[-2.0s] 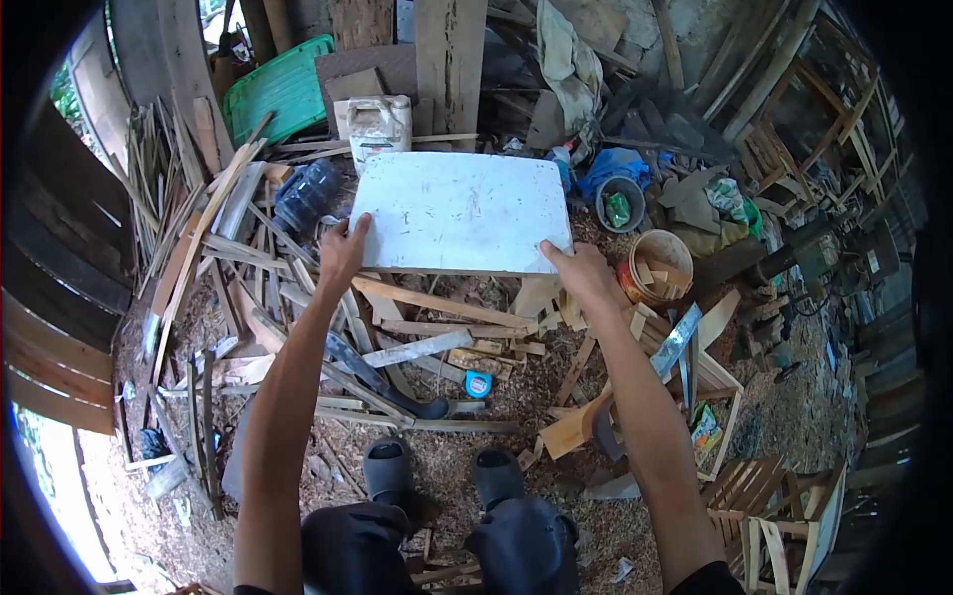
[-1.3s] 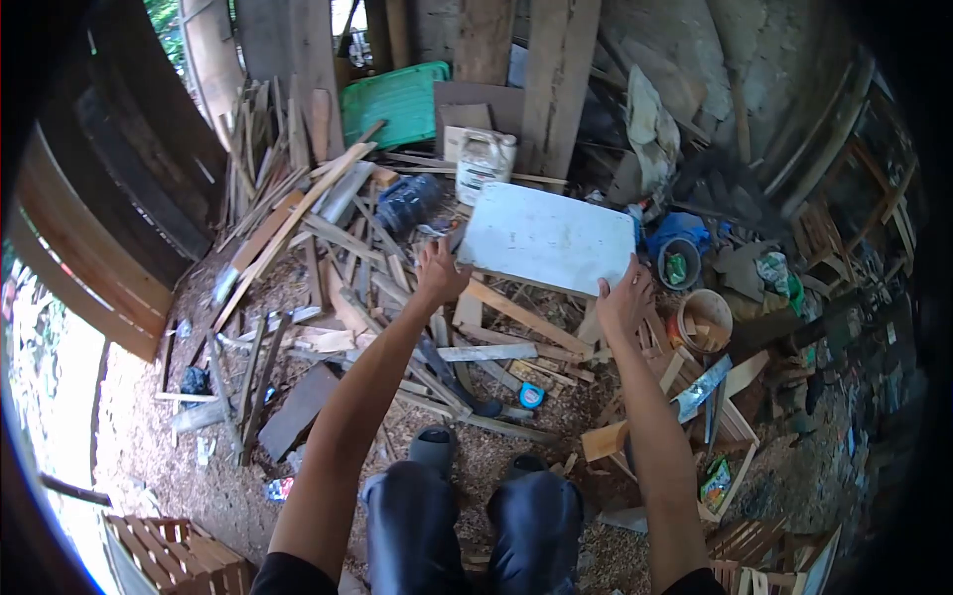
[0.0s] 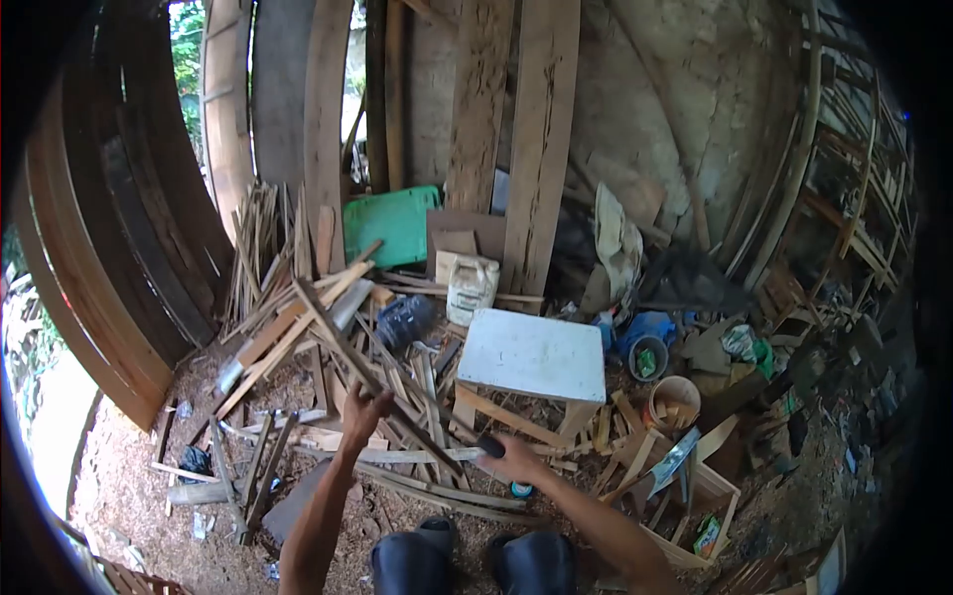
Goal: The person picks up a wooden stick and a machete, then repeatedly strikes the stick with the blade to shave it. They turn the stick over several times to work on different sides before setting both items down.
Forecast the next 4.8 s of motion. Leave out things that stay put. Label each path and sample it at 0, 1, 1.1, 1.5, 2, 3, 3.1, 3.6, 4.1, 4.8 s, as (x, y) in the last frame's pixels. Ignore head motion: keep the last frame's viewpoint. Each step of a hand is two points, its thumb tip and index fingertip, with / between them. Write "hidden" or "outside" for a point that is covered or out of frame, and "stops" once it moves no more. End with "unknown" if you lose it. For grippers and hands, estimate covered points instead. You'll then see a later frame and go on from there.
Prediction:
wooden stick: (375, 381) (541, 238) (546, 237) (553, 250) (564, 243) (508, 250) (510, 244) (533, 249) (545, 244) (571, 246)
black-handled machete: (462, 427) (558, 344) (566, 327) (549, 336) (548, 340) (523, 321) (534, 373) (538, 377) (542, 382) (543, 390)
left hand: (389, 393)/(378, 384) (540, 125)/(537, 154) (546, 129)/(543, 161) (561, 139)/(560, 163) (563, 143)/(561, 160) (479, 140)/(486, 166) (484, 141)/(491, 170) (519, 135)/(519, 162) (545, 136)/(543, 142) (587, 146)/(581, 155)
right hand: (478, 458)/(486, 444) (554, 376)/(559, 378) (559, 364)/(565, 366) (536, 371)/(539, 377) (544, 370)/(547, 370) (527, 381)/(536, 380) (522, 398)/(531, 402) (529, 404)/(538, 405) (533, 402)/(539, 405) (537, 407)/(543, 409)

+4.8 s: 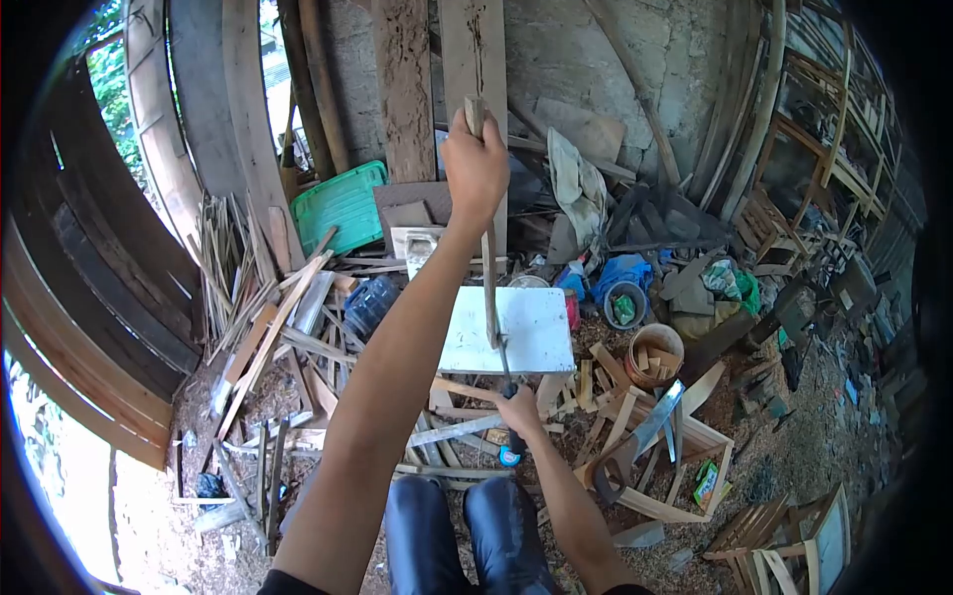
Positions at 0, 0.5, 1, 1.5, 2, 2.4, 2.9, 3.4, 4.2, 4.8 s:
wooden stick: (487, 234) (475, 237) (453, 247) (451, 247) (456, 241) (450, 242) (444, 246) (467, 242) (448, 239) (451, 238)
black-handled machete: (505, 367) (501, 368) (504, 364) (502, 363) (498, 343) (497, 350) (496, 353) (497, 347) (500, 359) (504, 336)
left hand: (488, 114)/(485, 124) (470, 112)/(467, 128) (414, 111)/(428, 152) (423, 111)/(435, 149) (435, 105)/(442, 142) (421, 110)/(434, 149) (404, 103)/(411, 139) (453, 107)/(460, 139) (425, 121)/(431, 140) (433, 124)/(434, 149)

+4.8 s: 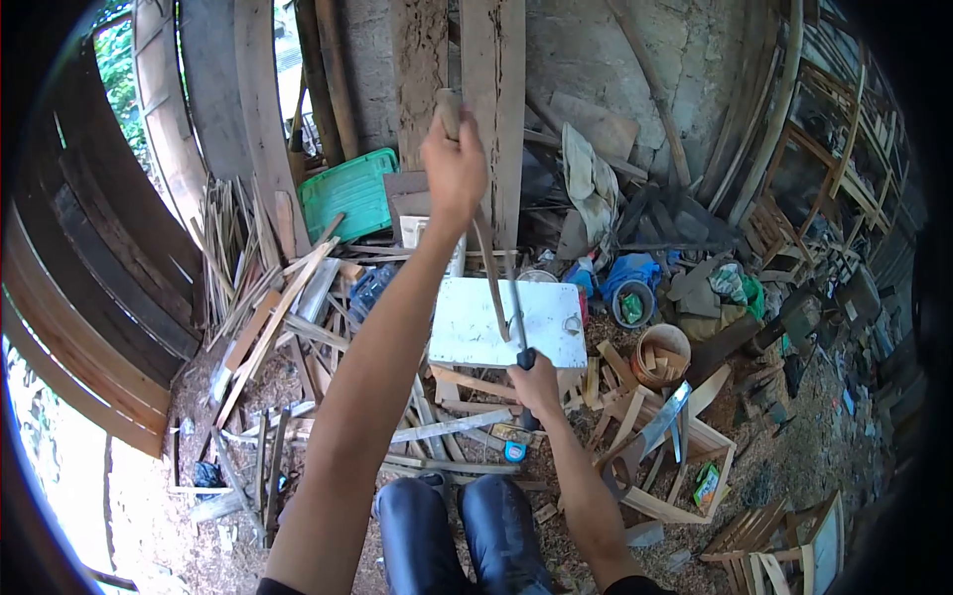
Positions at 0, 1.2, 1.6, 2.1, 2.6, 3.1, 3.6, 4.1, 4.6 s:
wooden stick: (481, 228) (507, 223) (504, 223) (493, 223) (495, 222) (491, 228) (489, 228) (491, 235) (522, 238)
black-handled machete: (521, 330) (536, 331) (542, 294) (537, 296) (536, 294) (523, 317) (517, 366) (513, 370) (566, 228)
left hand: (468, 109)/(467, 135) (519, 112)/(516, 122) (514, 109)/(512, 117) (493, 109)/(496, 118) (497, 108)/(496, 123) (493, 109)/(493, 130) (491, 110)/(491, 133) (491, 114)/(493, 134) (562, 150)/(546, 140)
right hand: (514, 365)/(520, 369) (514, 362)/(521, 366) (521, 348)/(527, 348) (517, 349)/(524, 352) (516, 346)/(523, 351) (512, 363)/(517, 367) (510, 399)/(516, 407) (509, 401)/(515, 399) (515, 285)/(533, 271)

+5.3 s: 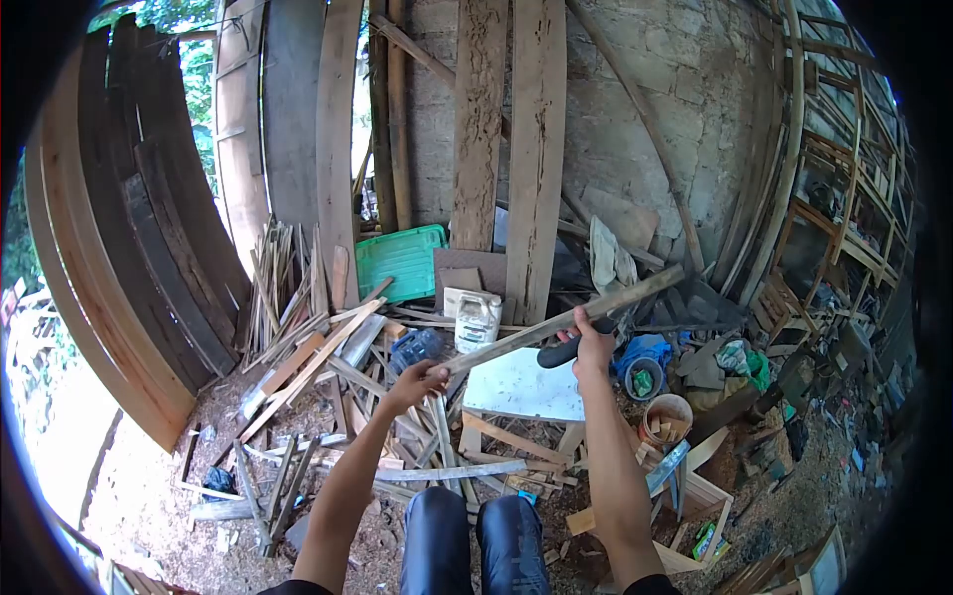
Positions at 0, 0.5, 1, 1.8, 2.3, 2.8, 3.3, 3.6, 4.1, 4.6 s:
wooden stick: (554, 323) (496, 323) (510, 306) (515, 299) (544, 294) (538, 298) (535, 302) (531, 300) (520, 295) (531, 300)
black-handled machete: (596, 330) (572, 398) (586, 408) (542, 352) (553, 320) (546, 337) (542, 340) (539, 343) (534, 333) (542, 372)
left hand: (445, 372)/(447, 372) (421, 279)/(421, 289) (465, 253)/(450, 273) (479, 200)/(494, 227) (544, 208)/(544, 215) (533, 208)/(536, 216) (526, 214)/(528, 219) (519, 209)/(523, 215) (503, 205)/(511, 217) (513, 205)/(519, 218)
right hand: (576, 309)/(581, 313) (557, 398)/(567, 409) (569, 432)/(572, 440) (526, 388)/(532, 397) (538, 362)/(544, 367) (539, 380)/(545, 383) (529, 381)/(535, 384) (526, 380)/(531, 384) (525, 376)/(529, 382) (532, 401)/(537, 404)

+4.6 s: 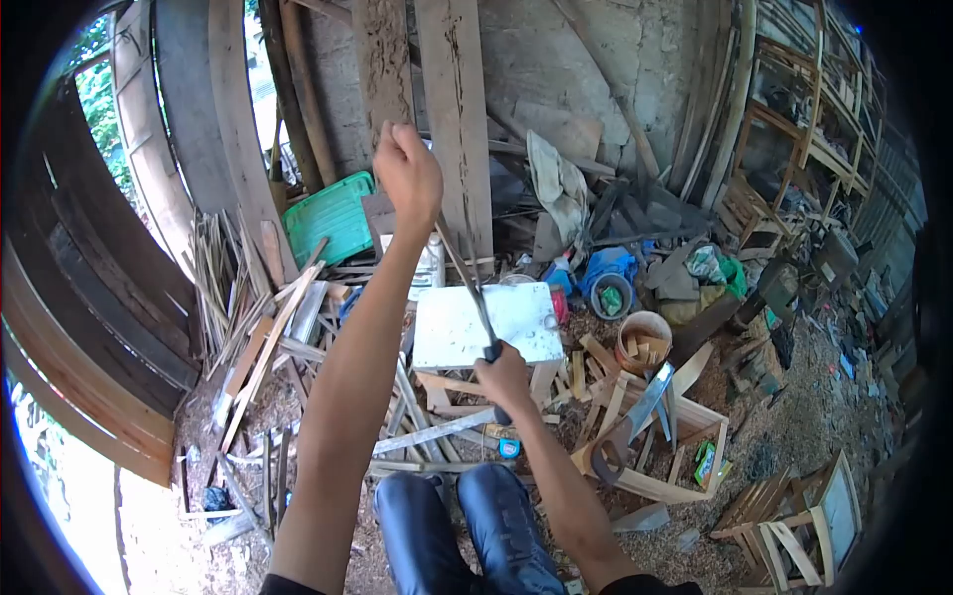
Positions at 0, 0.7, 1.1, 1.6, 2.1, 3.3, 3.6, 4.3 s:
wooden stick: (445, 242) (435, 251) (446, 240) (442, 246) (446, 241) (473, 264) (487, 249) (477, 245)
black-handled machete: (485, 320) (491, 343) (486, 325) (499, 354) (503, 351) (505, 324) (509, 282) (504, 293)
left hand: (397, 129)/(411, 143) (375, 137)/(394, 151) (399, 124)/(410, 142) (382, 129)/(395, 142) (390, 128)/(404, 144) (448, 125)/(464, 154) (474, 120)/(486, 149) (463, 118)/(473, 146)
right hand: (480, 356)/(488, 357) (481, 373)/(488, 376) (480, 362)/(490, 366) (490, 380)/(495, 386) (496, 383)/(505, 388) (499, 366)/(505, 371) (498, 325)/(505, 332) (501, 352)/(509, 357)

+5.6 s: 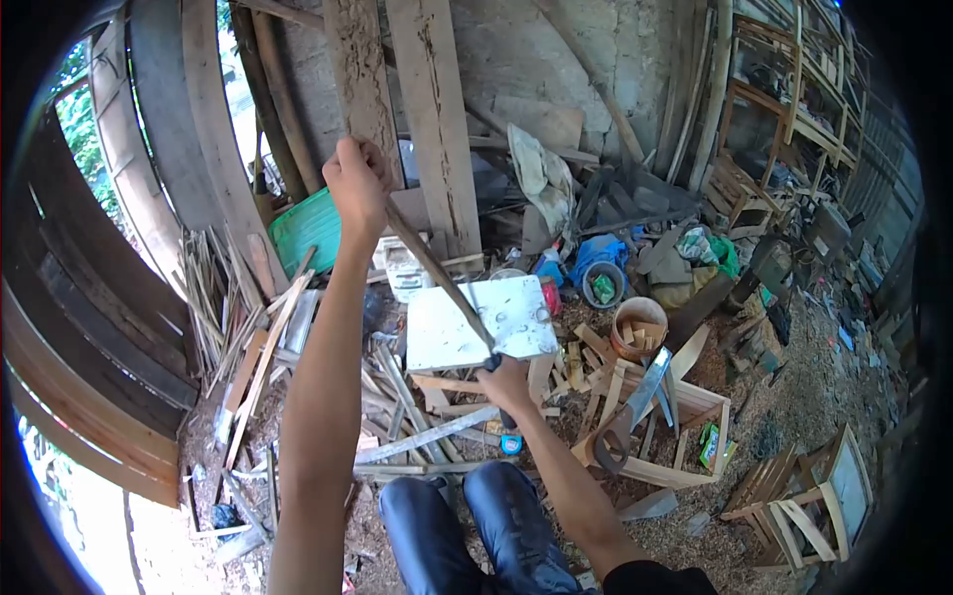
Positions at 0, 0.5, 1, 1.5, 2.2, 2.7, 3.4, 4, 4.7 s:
wooden stick: (424, 259) (439, 238) (432, 239) (439, 236) (426, 242) (482, 234) (438, 321) (383, 295) (413, 263)
black-handled machete: (487, 345) (503, 358) (496, 344) (504, 354) (473, 277) (522, 229) (561, 255) (501, 267) (471, 303)
left hand: (356, 142)/(362, 170) (388, 117)/(397, 144) (378, 119)/(385, 145) (395, 114)/(402, 138) (388, 95)/(431, 119) (433, 352)/(417, 330) (394, 346)/(369, 330) (245, 260)/(283, 246) (334, 187)/(354, 190)
right hand: (484, 373)/(491, 375) (496, 380)/(501, 383) (500, 374)/(506, 374) (505, 390)/(510, 391) (439, 305)/(458, 294) (466, 271)/(484, 269) (509, 303)/(529, 281) (489, 326)/(508, 317) (461, 345)/(472, 351)

